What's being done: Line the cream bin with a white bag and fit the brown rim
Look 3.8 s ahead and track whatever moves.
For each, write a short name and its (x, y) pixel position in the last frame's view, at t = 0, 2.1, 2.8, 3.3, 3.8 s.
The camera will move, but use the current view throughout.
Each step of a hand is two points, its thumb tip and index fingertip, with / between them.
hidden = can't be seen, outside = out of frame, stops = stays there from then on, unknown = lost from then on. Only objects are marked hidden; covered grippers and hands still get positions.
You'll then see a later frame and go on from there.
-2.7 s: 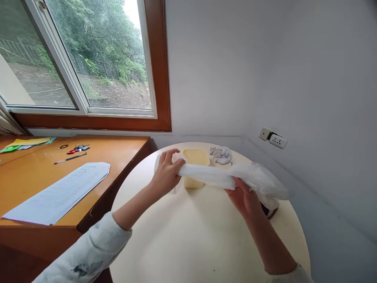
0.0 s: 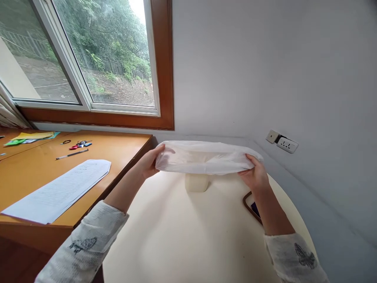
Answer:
white plastic bag: (206, 158) (199, 178) (200, 174) (203, 182) (208, 198)
cream plastic bin: (197, 178) (197, 178) (198, 164) (202, 171) (207, 187)
left hand: (166, 145)/(172, 150) (183, 160)/(179, 156) unknown

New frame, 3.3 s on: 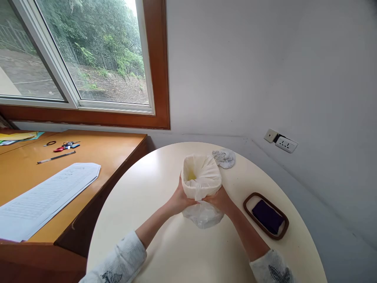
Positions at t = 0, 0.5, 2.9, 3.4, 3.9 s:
white plastic bag: (201, 189) (207, 207) (210, 217) stops
cream plastic bin: (201, 181) (207, 199) (210, 217) stops
right hand: (200, 199)/(205, 174) (211, 212)/(218, 176) (200, 193)/(196, 191) (200, 202)/(196, 184) (196, 194)/(192, 190)

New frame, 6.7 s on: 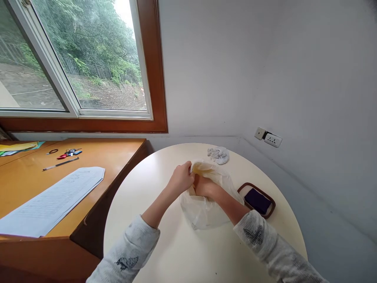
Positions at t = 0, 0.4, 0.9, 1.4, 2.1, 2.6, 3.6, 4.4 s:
white plastic bag: (207, 200) (206, 200) (201, 198) (194, 195) (188, 184) (188, 190) (196, 195) (198, 198)
cream plastic bin: (204, 189) (203, 188) (194, 186) (189, 184) (188, 181) (189, 183) (191, 183) (194, 185)
left hand: (190, 174)/(189, 175) (189, 174)/(188, 174) (182, 169)/(180, 168) (175, 167)/(173, 172) (187, 199)/(174, 171) unknown
right hand: (194, 189)/(192, 186) (200, 175)/(195, 175) (200, 171)/(192, 167) (200, 192)/(213, 162) (188, 200)/(201, 170) (198, 201)/(208, 170) (198, 152)/(192, 160) (196, 176)/(197, 185)

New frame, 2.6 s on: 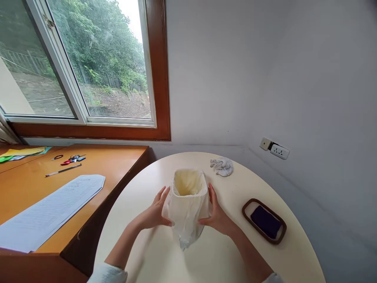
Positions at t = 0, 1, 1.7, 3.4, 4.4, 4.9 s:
white plastic bag: (189, 207) (198, 215) (199, 219) (213, 228) (208, 213) (208, 213)
cream plastic bin: (190, 198) (192, 199) (196, 202) (208, 207) (204, 199) (204, 199)
brown bin rim: (264, 221) (264, 221) (264, 221) (264, 221) (263, 207) (224, 161)
right hand: (199, 221)/(211, 185) (200, 166)/(194, 173) (197, 193)/(199, 203) (204, 197)/(200, 200) (265, 224)/(263, 219) (239, 175)/(233, 171)

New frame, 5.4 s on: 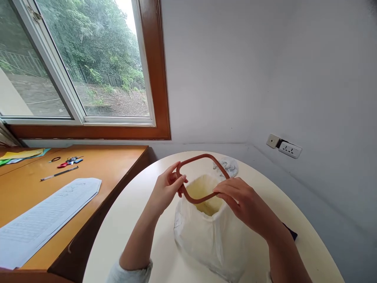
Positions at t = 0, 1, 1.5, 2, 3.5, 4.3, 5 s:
white plastic bag: (209, 230) (209, 229) (204, 231) (202, 235) stops
cream plastic bin: (204, 209) (204, 208) (197, 212) (198, 217) stops
brown bin rim: (203, 178) (192, 169) (198, 183) (199, 212) (197, 204) (198, 205) (200, 205)
left hand: (187, 174)/(181, 161) (175, 170)/(173, 161) (182, 176)/(182, 165) (188, 182)/(194, 174) (187, 187)/(188, 194) (189, 187)/(189, 191) (186, 192)/(191, 178)
right hand: (222, 194)/(213, 195) (221, 185)/(214, 178) (216, 187)/(205, 180) (224, 178)/(212, 173) (220, 200)/(214, 188) (221, 199)/(215, 189) (220, 194)/(214, 187)

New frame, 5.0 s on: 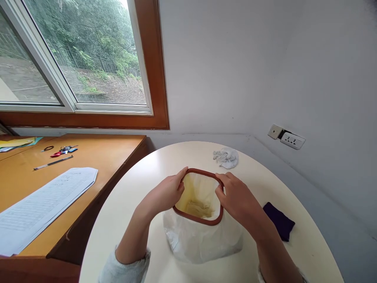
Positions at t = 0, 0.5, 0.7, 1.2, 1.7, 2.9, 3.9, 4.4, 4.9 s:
white plastic bag: (201, 226) (201, 227) (202, 227) (201, 224) (199, 223) (201, 239) (219, 243) (246, 207) (262, 195)
cream plastic bin: (199, 208) (199, 209) (199, 209) (197, 207) (195, 204) (198, 214) (215, 214) (249, 196) (267, 186)
brown bin rim: (199, 197) (199, 197) (199, 197) (197, 196) (195, 192) (197, 196) (213, 189) (252, 175) (270, 168)
left hand: (184, 182)/(189, 168) (183, 183)/(187, 169) (184, 184)/(188, 170) (184, 179)/(183, 183) (186, 172)/(173, 176) (154, 171)/(140, 188) (212, 223)/(200, 196) unknown
right hand: (221, 185)/(214, 178) (221, 186)/(215, 177) (222, 188)/(217, 178) (222, 189)/(219, 179) (218, 190)/(220, 180) (244, 186)/(246, 192) (242, 229)/(236, 207) (256, 218)/(258, 199) (260, 214)/(260, 197)

